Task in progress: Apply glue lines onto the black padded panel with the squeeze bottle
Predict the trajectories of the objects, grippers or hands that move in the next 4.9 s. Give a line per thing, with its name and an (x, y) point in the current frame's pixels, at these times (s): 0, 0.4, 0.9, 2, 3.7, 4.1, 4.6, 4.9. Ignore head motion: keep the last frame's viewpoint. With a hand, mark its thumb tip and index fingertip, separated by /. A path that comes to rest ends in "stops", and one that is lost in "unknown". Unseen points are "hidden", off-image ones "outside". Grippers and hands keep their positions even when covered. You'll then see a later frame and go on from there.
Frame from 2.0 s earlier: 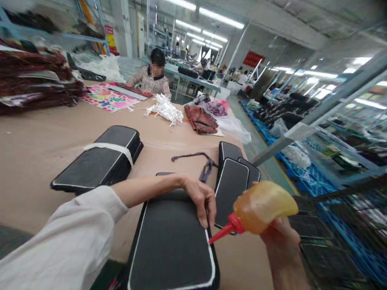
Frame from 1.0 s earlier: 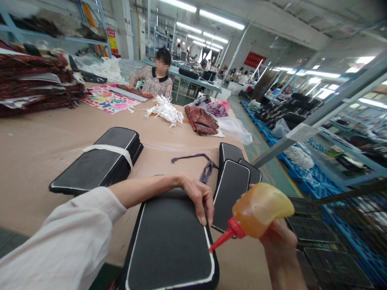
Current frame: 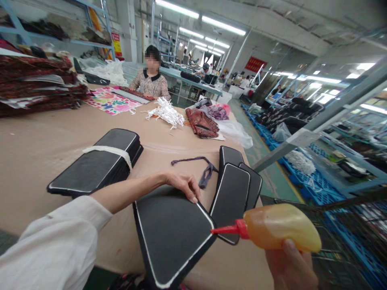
glue squeeze bottle with red nozzle: (276, 227) (278, 229) (276, 229) (274, 235) hidden (291, 211) (286, 204) (275, 210)
black padded panel with white trim: (171, 226) (171, 221) (170, 219) (169, 214) (183, 220) (176, 216) (183, 212) (180, 211)
left hand: (197, 204)/(201, 204) (195, 199)/(198, 199) (195, 196)/(198, 197) (195, 191)/(196, 192) (192, 179)/(187, 182) (178, 177)/(184, 175) (180, 190)/(187, 176) (177, 192)/(180, 175)

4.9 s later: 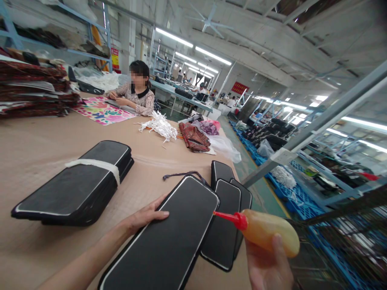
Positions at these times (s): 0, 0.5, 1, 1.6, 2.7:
glue squeeze bottle with red nozzle: (266, 231) (268, 228) (278, 227) (273, 230) (261, 233)
left hand: (168, 214)/(171, 193) (164, 210)/(168, 190) (163, 212)/(168, 192) (163, 211)/(169, 192) (167, 205)/(173, 190)
right hand: (274, 231)/(270, 221) (276, 231)/(279, 223) (282, 228)/(293, 220) (276, 234)/(283, 225) (262, 241)/(265, 231)

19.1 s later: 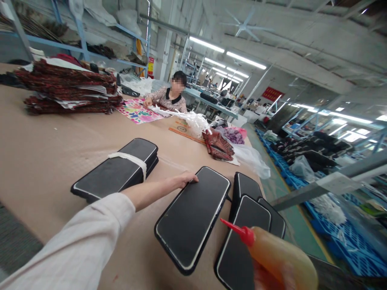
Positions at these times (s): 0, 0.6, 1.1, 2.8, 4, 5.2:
glue squeeze bottle with red nozzle: hidden (248, 235) (254, 229) (265, 252) hidden (265, 228)
black padded panel with white trim: (195, 214) (196, 219) (198, 224) (189, 215) (210, 208) (210, 221)
left hand: (198, 183)/(199, 181) (203, 189)/(205, 185) (209, 193)/(209, 189) (181, 200)/(184, 192) (197, 198)/(197, 187) (199, 196)/(206, 182)

